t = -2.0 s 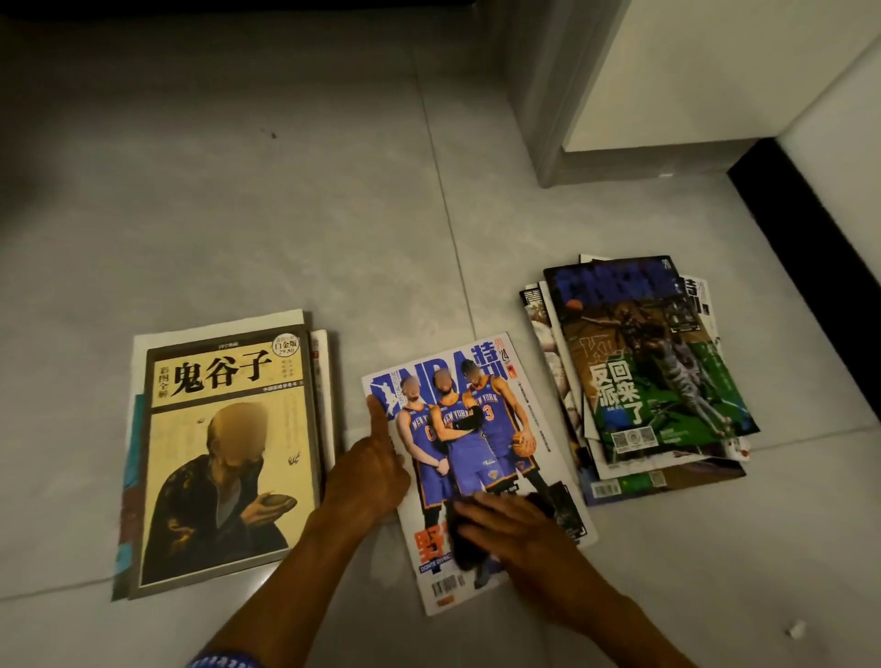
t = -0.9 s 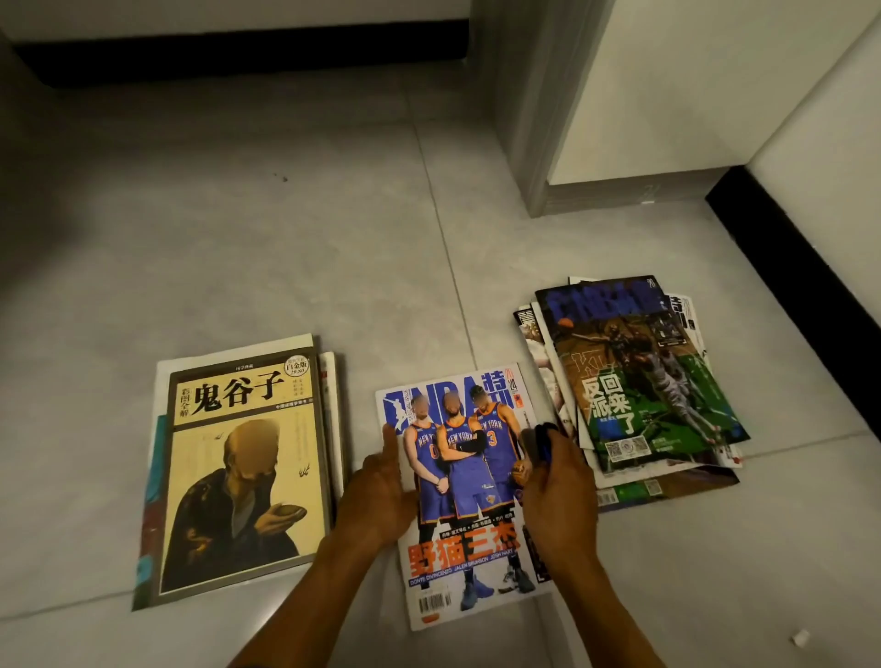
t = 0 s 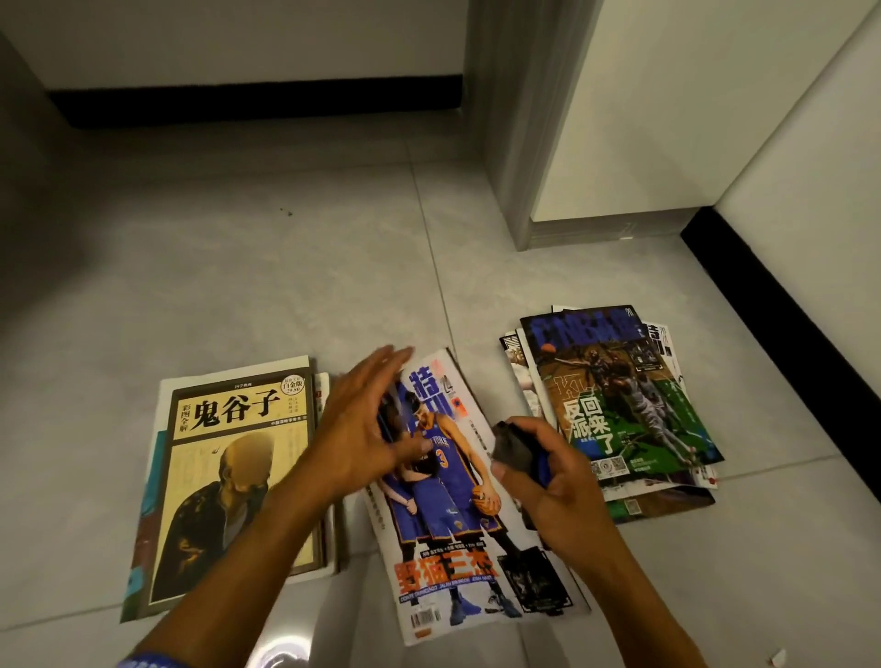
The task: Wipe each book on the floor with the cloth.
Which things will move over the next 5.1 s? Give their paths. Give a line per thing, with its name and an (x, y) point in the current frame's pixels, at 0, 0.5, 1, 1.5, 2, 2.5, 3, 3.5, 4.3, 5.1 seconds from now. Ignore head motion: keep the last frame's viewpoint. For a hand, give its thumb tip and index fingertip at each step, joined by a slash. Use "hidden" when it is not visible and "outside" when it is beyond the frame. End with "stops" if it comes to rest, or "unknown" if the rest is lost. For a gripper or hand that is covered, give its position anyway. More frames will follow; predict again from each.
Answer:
NBA magazine with purple and white covers: (457, 499) (412, 455) (399, 349) (538, 309) (429, 380) (452, 407) (400, 429) (428, 406) (450, 404) (608, 351)
grey and blue cleaning cloth: (520, 452) (509, 461) (457, 497) (371, 299) (600, 308) (542, 334) (397, 356) (596, 350) (509, 343) (626, 491)
left hand: (425, 425)/(412, 364) (352, 344)/(362, 351) (426, 315)/(395, 298) (414, 348)/(403, 364) (372, 343)/(373, 336) (393, 423)/(416, 378) (405, 370)/(401, 394) (369, 351)/(377, 348) (433, 381)/(435, 382) (326, 378)/(321, 345)
right hand: (497, 466)/(501, 433) (487, 467)/(477, 432) (454, 496)/(449, 469) (408, 311)/(385, 226) (584, 329)/(581, 283) (522, 349)/(509, 315) (415, 377)/(397, 304) (593, 363)/(588, 328) (514, 357)/(495, 308) (642, 431)/(641, 437)

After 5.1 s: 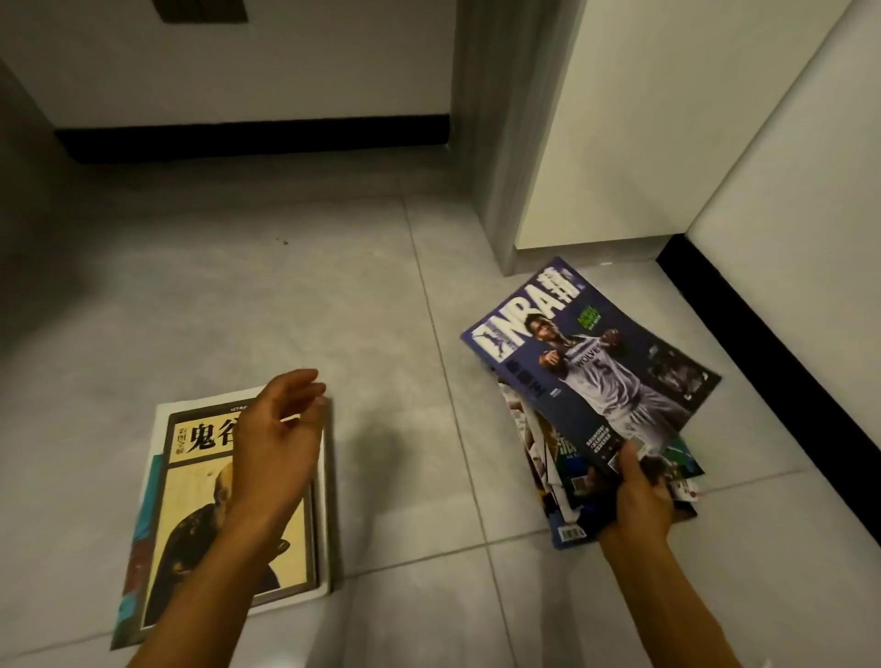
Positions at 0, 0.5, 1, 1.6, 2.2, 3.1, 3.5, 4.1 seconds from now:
NBA magazine with purple and white covers: (589, 369) (614, 400) stops
yellow hardcover book with a sage portrait: (220, 503) (239, 499) (233, 503) (375, 481) (414, 492) (417, 489) stops
grey and blue cleaning cloth: (608, 503) (522, 575) (335, 557) (478, 549) (491, 450) (441, 416) (439, 414) (369, 477)
left hand: (320, 398)/(315, 367) (262, 490)/(198, 483) (232, 495)/(187, 523) (337, 489)/(319, 469) (385, 512)/(373, 472) (390, 529)/(359, 461) (391, 528)/(358, 460) (379, 521)/(343, 460)
right hand: (620, 444)/(621, 450) (511, 513)/(507, 524) (308, 543)/(315, 506) (453, 535)/(462, 511) (473, 474)/(492, 432) (440, 432)/(442, 405) (444, 448)/(440, 400) (368, 519)/(355, 459)

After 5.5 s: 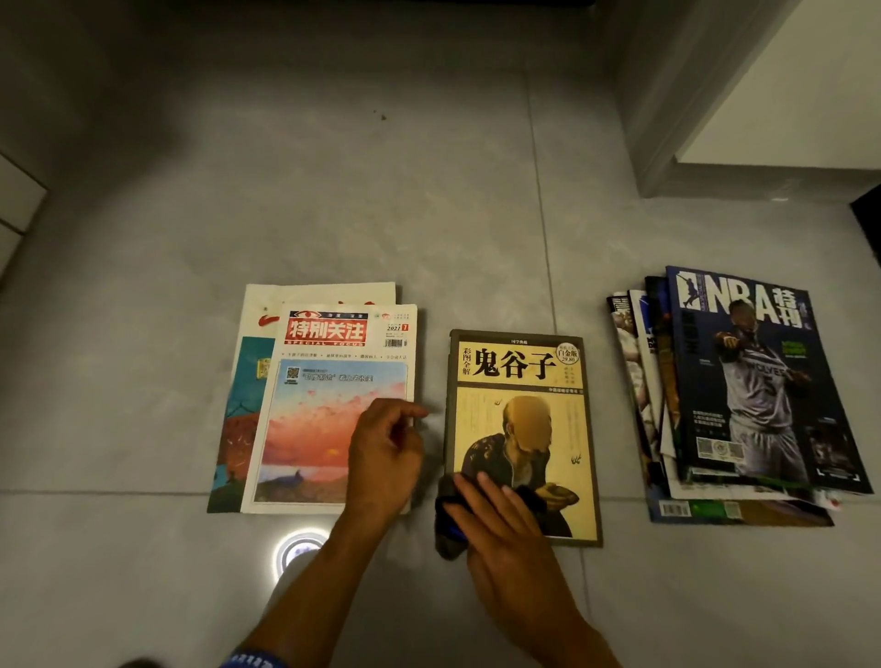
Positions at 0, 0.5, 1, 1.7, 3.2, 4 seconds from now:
yellow hardcover book with a sage portrait: (520, 434) (520, 434) (520, 434) (520, 434) (544, 428) (573, 403)
grey and blue cleaning cloth: (457, 516) (467, 442) (475, 339) (499, 349) (574, 498) (625, 287)
left hand: (414, 427)/(427, 413) (414, 422)/(423, 409) (415, 419)/(423, 408) (462, 423)/(448, 387) (523, 448)/(500, 415) (576, 488)/(540, 423)
right hand: (464, 544)/(446, 499) (457, 525)/(462, 453) (468, 361)/(461, 315) (505, 373)/(491, 328) (578, 501)/(579, 458) (636, 306)/(631, 262)

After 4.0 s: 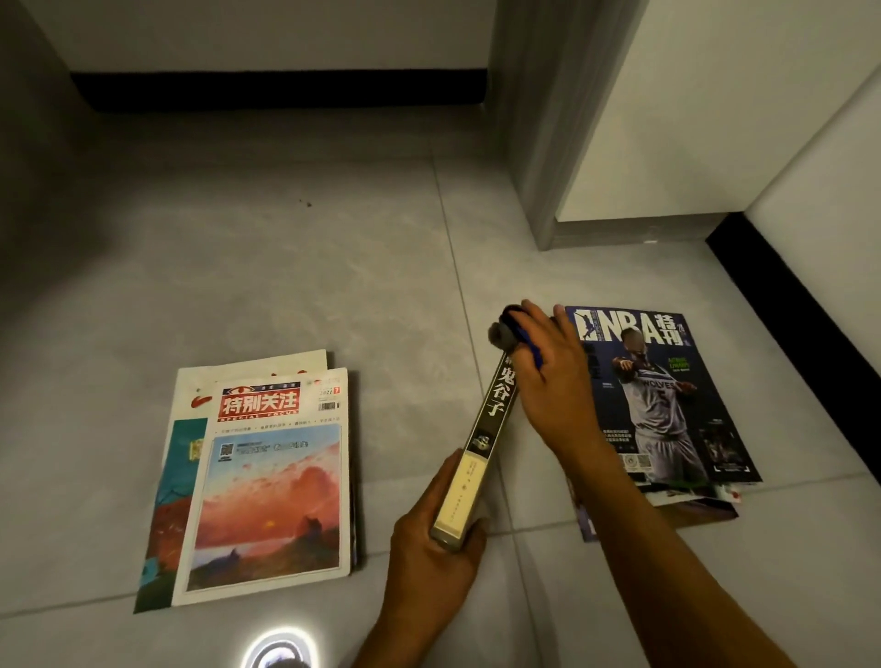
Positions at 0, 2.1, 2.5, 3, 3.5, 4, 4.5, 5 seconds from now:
yellow hardcover book with a sage portrait: (485, 438) (536, 463) (479, 487) (469, 477) stops
grey and blue cleaning cloth: (511, 331) (601, 439) (553, 447) (497, 429) (490, 416) (491, 406) (447, 418) (453, 454)
left hand: (495, 517)/(457, 461) (506, 555)/(510, 467) (439, 489)/(433, 478) (439, 499)/(417, 460) (432, 510)/(418, 458) (435, 511)/(421, 457) (428, 512)/(419, 460) (404, 488)/(414, 460)
right hand: (520, 345)/(514, 309) (546, 469)/(595, 399) (533, 471)/(540, 418) (476, 444)/(502, 406) (463, 422)/(479, 384) (446, 418)/(452, 372) (419, 439)/(416, 392) (416, 511)/(412, 447)

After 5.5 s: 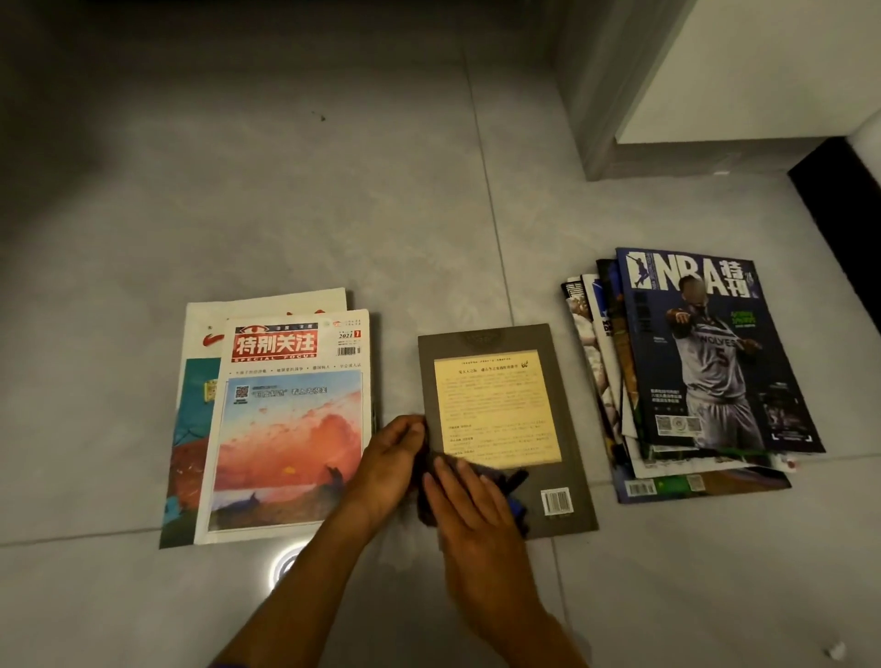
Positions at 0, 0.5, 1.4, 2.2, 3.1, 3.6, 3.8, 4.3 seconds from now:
yellow hardcover book with a sage portrait: (502, 427) (506, 434) (494, 430) (531, 327) (528, 329) (505, 346) (489, 381) (523, 363)
grey and blue cleaning cloth: (475, 493) (453, 517) (536, 431) (562, 483) (402, 352) (420, 344) (627, 278) (612, 393)
left hand: (420, 426)/(441, 426) (408, 436)/(434, 432) (453, 453)/(440, 390) (628, 386)/(514, 253) (480, 412)/(446, 378) (454, 364)/(437, 347) (472, 392)/(446, 338) (554, 343)/(543, 284)
right hand: (432, 545)/(422, 477) (444, 534)/(409, 495) (540, 459)/(532, 415) (516, 427)/(548, 392) (434, 363)/(433, 314) (434, 370)/(418, 339) (621, 267)/(613, 250) (604, 338)/(615, 287)

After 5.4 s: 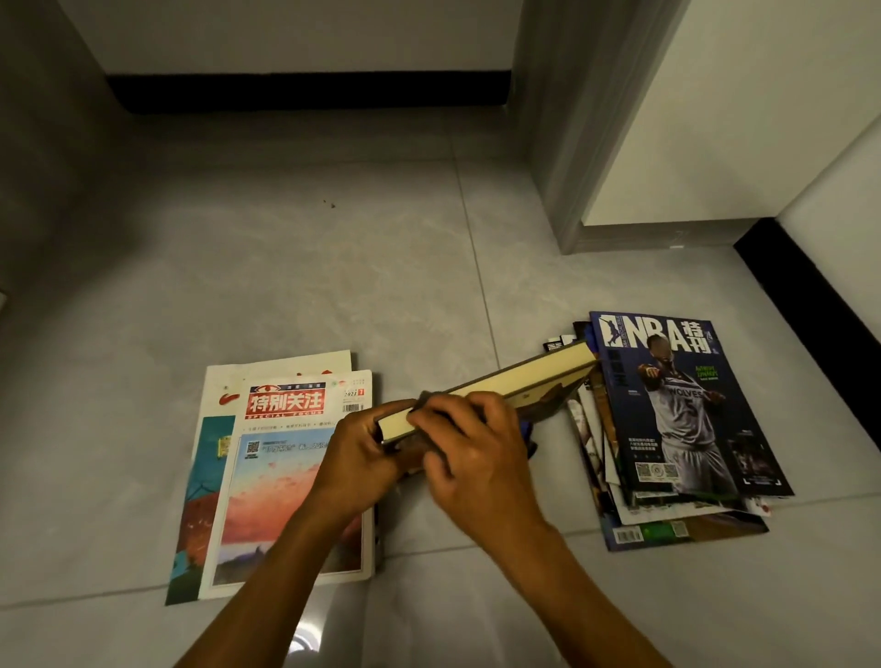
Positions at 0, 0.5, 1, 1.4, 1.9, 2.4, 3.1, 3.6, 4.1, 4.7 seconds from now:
yellow hardcover book with a sage portrait: (502, 399) (486, 409) (508, 379) (520, 424) (462, 387) (463, 389) (501, 455) (693, 375) (688, 407) (688, 407)
grey and blue cleaning cloth: (434, 417) (592, 423) (552, 456) (601, 468) (606, 399) (538, 365) (569, 583) (692, 510) (617, 566) (451, 460)
left hand: (425, 441)/(430, 410) (431, 450)/(441, 406) (468, 438)/(471, 371) (517, 432)/(447, 332) (442, 404)/(421, 369) (450, 419)/(432, 379) (532, 505)/(570, 464) (500, 479)/(534, 430) (418, 458)/(427, 438) (440, 442)/(442, 415)
right hand: (431, 444)/(418, 413) (576, 393)/(570, 357) (533, 362)/(547, 339) (557, 425)/(576, 387) (582, 380)/(610, 324) (557, 380)/(540, 343) (579, 474)/(551, 464) (719, 428)/(681, 435) (587, 487)/(576, 498) (478, 441)/(475, 431)

